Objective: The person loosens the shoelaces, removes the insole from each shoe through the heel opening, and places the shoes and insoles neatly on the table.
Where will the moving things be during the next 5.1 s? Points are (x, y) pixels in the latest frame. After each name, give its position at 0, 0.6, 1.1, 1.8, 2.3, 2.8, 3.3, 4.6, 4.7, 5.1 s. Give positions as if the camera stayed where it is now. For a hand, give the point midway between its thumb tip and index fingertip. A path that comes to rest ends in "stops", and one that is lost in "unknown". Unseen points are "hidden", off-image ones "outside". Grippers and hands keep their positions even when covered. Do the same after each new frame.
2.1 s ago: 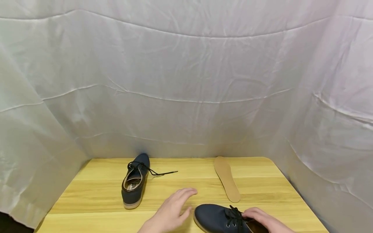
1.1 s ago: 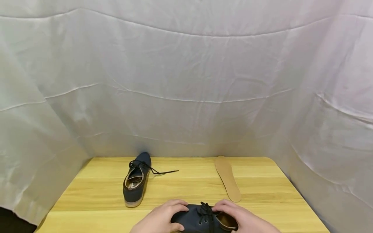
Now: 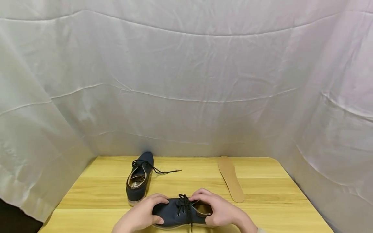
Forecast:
right hand: (199, 209) (192, 195) (185, 197) (187, 199) (188, 198) (190, 195) (191, 192) (197, 184) (199, 183) (203, 178)

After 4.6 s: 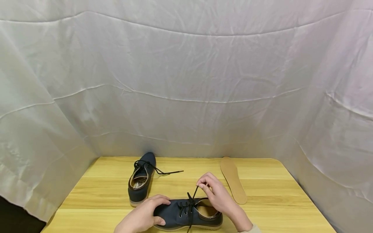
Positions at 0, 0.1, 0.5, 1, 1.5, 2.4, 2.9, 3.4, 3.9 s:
right hand: (199, 185) (201, 184) (206, 179) (216, 171) (208, 181) (190, 196) (188, 200) (180, 221) (188, 197)

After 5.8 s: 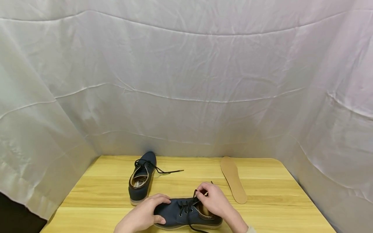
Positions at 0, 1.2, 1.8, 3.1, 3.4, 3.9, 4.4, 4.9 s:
right hand: (196, 194) (191, 204) (193, 195) (192, 192) (189, 203) (189, 205) (190, 204) (196, 193)

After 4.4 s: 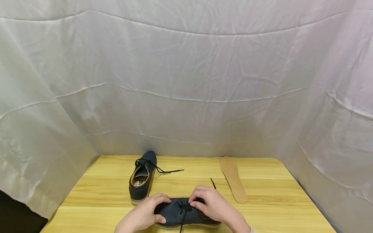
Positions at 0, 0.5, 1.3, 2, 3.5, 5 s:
right hand: (191, 203) (196, 192) (205, 189) (196, 197) (199, 196) (200, 194)

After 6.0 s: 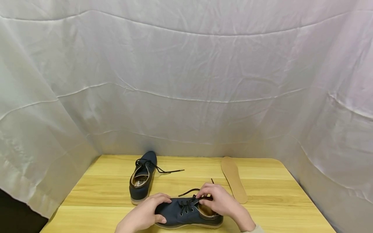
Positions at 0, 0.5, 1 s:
left hand: (172, 212) (172, 207) (174, 199)

